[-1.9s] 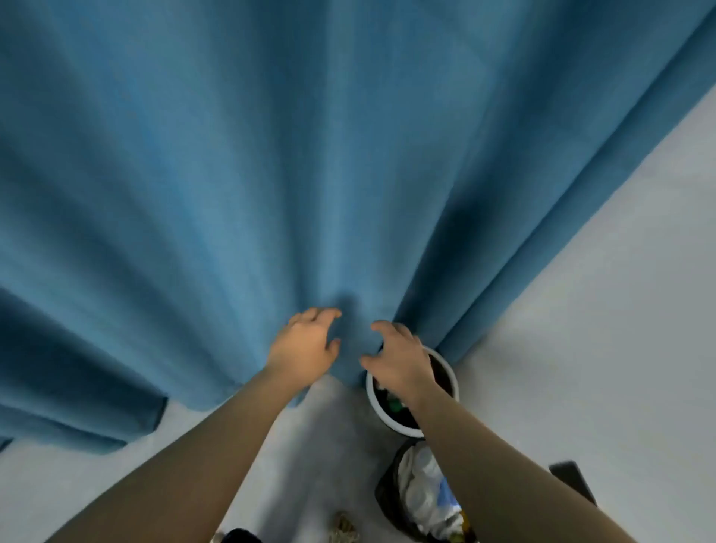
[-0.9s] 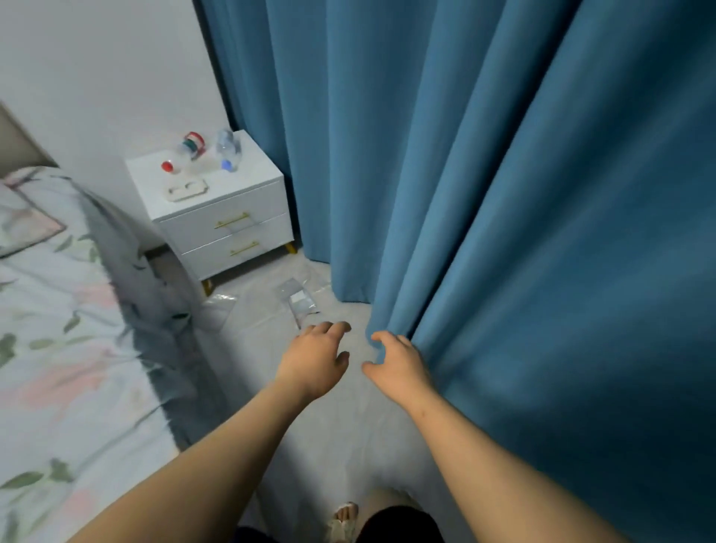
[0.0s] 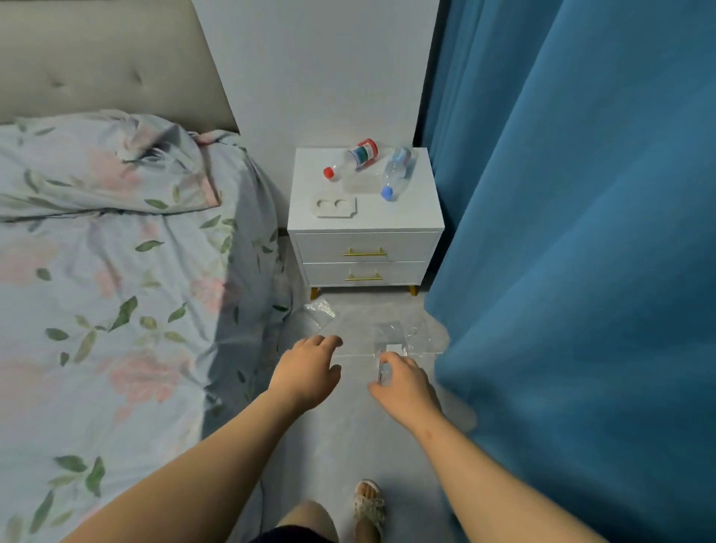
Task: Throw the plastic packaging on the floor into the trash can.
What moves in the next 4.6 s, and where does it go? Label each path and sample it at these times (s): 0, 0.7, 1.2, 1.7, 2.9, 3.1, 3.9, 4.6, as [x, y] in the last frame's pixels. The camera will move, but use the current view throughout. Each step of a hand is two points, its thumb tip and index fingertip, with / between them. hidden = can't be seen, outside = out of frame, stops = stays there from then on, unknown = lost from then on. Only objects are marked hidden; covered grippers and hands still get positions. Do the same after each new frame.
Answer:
small frosted plastic bag: [315, 315] [315, 315] [315, 315] [321, 315] [345, 327] [345, 327] [346, 323] [344, 334]
clear plastic bag with white label: [390, 343] [390, 343] [390, 343] [390, 343] [368, 343] [365, 341] [357, 339] [361, 331]
pink paper strip: hidden hidden [368, 347] hidden [379, 379] [377, 364] [363, 328] [353, 332]
left hand: [339, 360]/[342, 334] [311, 295]/[316, 285] [318, 334]/[320, 326] [325, 324]/[320, 312] [339, 331]/[346, 324] [339, 332]/[346, 325] [359, 329]/[354, 323] [354, 330]/[348, 325]
right hand: [371, 378]/[378, 355] [328, 303]/[336, 295] [339, 345]/[340, 337] [346, 330]/[345, 322] [384, 352]/[378, 341] [378, 343]/[376, 336] [375, 324]/[373, 317] [354, 332]/[355, 318]

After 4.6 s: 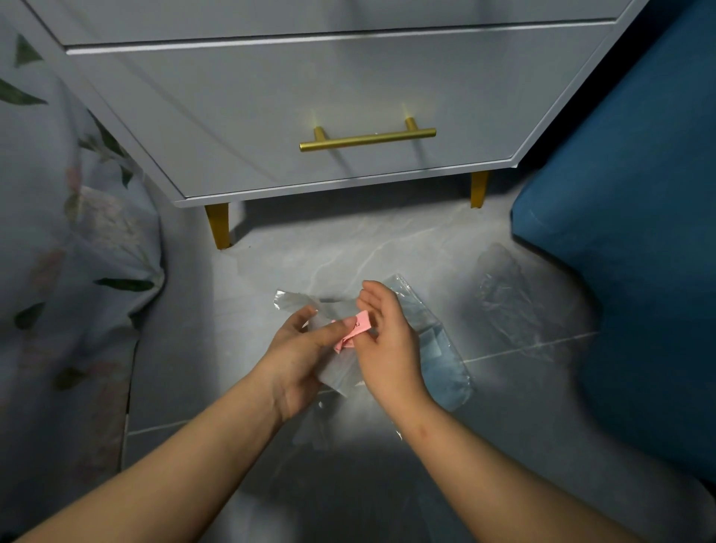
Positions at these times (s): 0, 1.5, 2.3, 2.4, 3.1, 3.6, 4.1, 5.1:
small frosted plastic bag: [327, 336] [342, 358] [326, 363] [326, 362] [322, 367] [308, 359] [307, 331] hidden
clear plastic bag with white label: [431, 353] [431, 353] [431, 353] [431, 353] [431, 353] [387, 346] [383, 315] hidden
pink paper strip: [354, 329] [354, 351] [335, 346] [335, 346] [332, 349] [328, 348] [330, 342] hidden
crumpled clear plastic film: [511, 300] [511, 300] [463, 310] [463, 309] [478, 305] [416, 351] [420, 324] hidden
left hand: [358, 323]/[332, 305] [348, 341]/[348, 333] [327, 333]/[324, 324] [326, 333]/[325, 324] [321, 337]/[317, 327] [315, 339]/[300, 325] [314, 336]/[299, 353] unknown
right hand: [355, 327]/[353, 283] [470, 343]/[495, 307] [478, 341]/[479, 331] [464, 347]/[476, 325] [483, 316]/[489, 296] [419, 349]/[414, 338] [413, 337]/[413, 324] unknown

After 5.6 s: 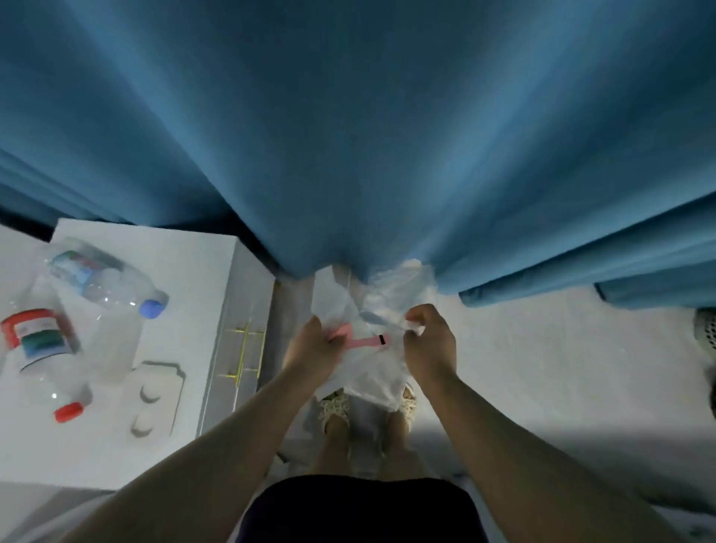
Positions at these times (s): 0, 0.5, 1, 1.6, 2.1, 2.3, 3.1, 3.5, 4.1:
small frosted plastic bag: [336, 313] [568, 364] outside outside outside outside outside outside outside
clear plastic bag with white label: [389, 330] [602, 435] outside outside outside outside outside outside outside
pink paper strip: [356, 338] [539, 398] outside outside outside outside outside outside outside
left hand: [347, 332]/[337, 333] [533, 380]/[521, 366] outside outside outside outside outside outside outside
right hand: [415, 330]/[405, 312] [614, 471]/[618, 441] outside outside outside outside outside outside outside

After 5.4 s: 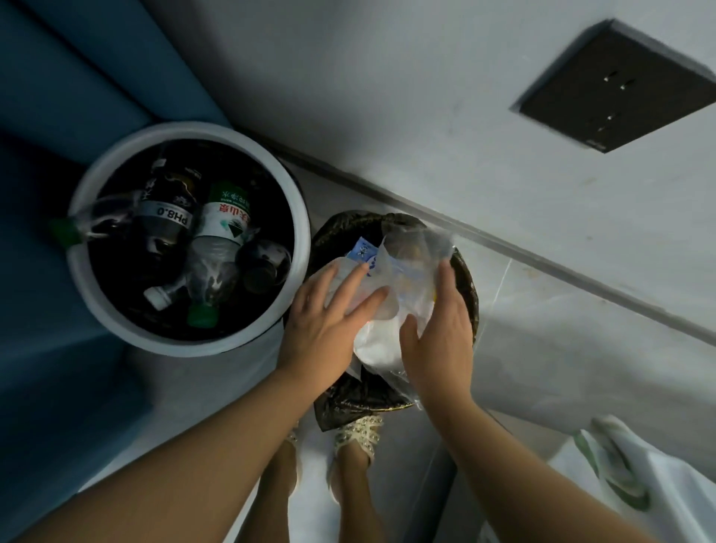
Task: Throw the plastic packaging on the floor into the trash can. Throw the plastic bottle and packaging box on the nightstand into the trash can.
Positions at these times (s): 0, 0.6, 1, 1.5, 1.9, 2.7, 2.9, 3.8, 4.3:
small frosted plastic bag: [356, 302] [348, 311] [351, 308] [326, 352] [326, 352] hidden hidden hidden hidden
clear plastic bag with white label: [408, 297] [374, 321] [376, 316] [371, 354] [371, 354] hidden hidden hidden hidden
pink paper strip: hidden [363, 323] [361, 327] [339, 346] [339, 346] hidden hidden hidden hidden
left hand: [341, 322]/[374, 287] [339, 331]/[352, 300] [338, 329]/[348, 302] [308, 302]/[313, 278] unknown
right hand: [410, 314]/[438, 256] [394, 326]/[387, 300] [390, 314]/[393, 313] [383, 312]/[401, 261] unknown

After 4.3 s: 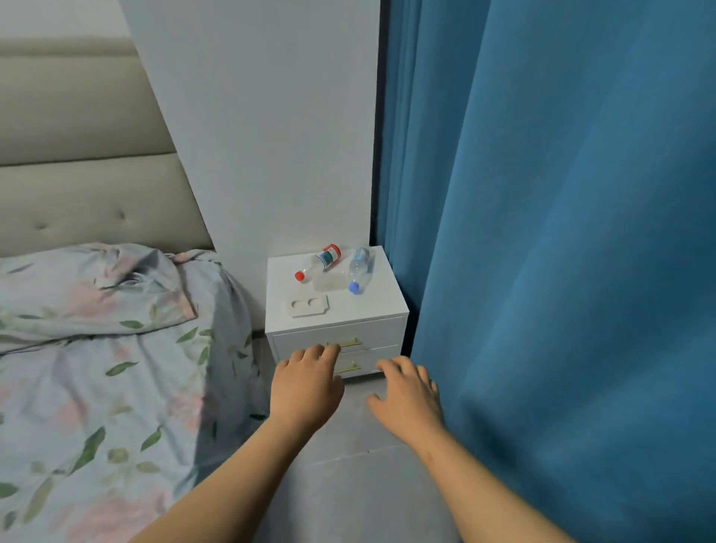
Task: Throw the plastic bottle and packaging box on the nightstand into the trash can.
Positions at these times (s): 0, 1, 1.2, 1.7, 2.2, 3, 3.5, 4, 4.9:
plastic bottle with red cap: [319, 263] [319, 263] [319, 263] [319, 263] [319, 263] [327, 252] [334, 230] [355, 242] [454, 479]
plastic bottle with blue cap: [359, 270] [359, 270] [359, 270] [359, 270] [359, 270] [358, 259] [363, 241] [376, 267] outside
left hand: [340, 368]/[339, 335] [293, 248]/[295, 239] [294, 254]/[297, 248] [303, 272]/[302, 266] [316, 270]/[307, 254] [322, 260]/[310, 250] [330, 235]/[318, 228] [342, 246]/[337, 237] [419, 475]/[434, 448]
right hand: [371, 386]/[375, 360] [311, 259]/[318, 253] [317, 261]/[323, 259] [336, 262]/[339, 260] [345, 272]/[362, 259] [349, 262]/[363, 253] [351, 240]/[369, 235] [355, 264]/[378, 264] [404, 532]/outside

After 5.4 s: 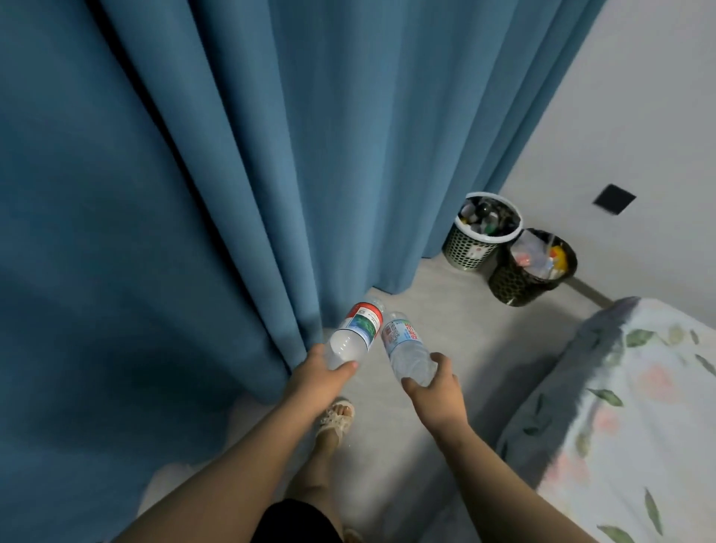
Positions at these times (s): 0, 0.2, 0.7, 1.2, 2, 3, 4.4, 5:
plastic bottle with red cap: [356, 333] [380, 283] [426, 206] [502, 168] [500, 169] [481, 208] [494, 201] [494, 201]
plastic bottle with blue cap: [406, 348] [427, 298] [464, 228] [538, 186] [532, 179] [514, 197] [522, 188] [522, 188]
left hand: [360, 357]/[334, 352] [381, 302]/[359, 302] [422, 214]/[404, 219] [501, 172]/[478, 182] [500, 168]/[484, 173] [489, 203]/[477, 209] [532, 143]/[527, 134] [532, 141]/[518, 125]
right hand: [404, 376]/[430, 353] [423, 319]/[447, 307] [455, 239]/[481, 239] [536, 195]/[554, 195] [532, 181]/[544, 184] [512, 202]/[521, 200] [550, 153]/[556, 143] [554, 146]/[547, 133]

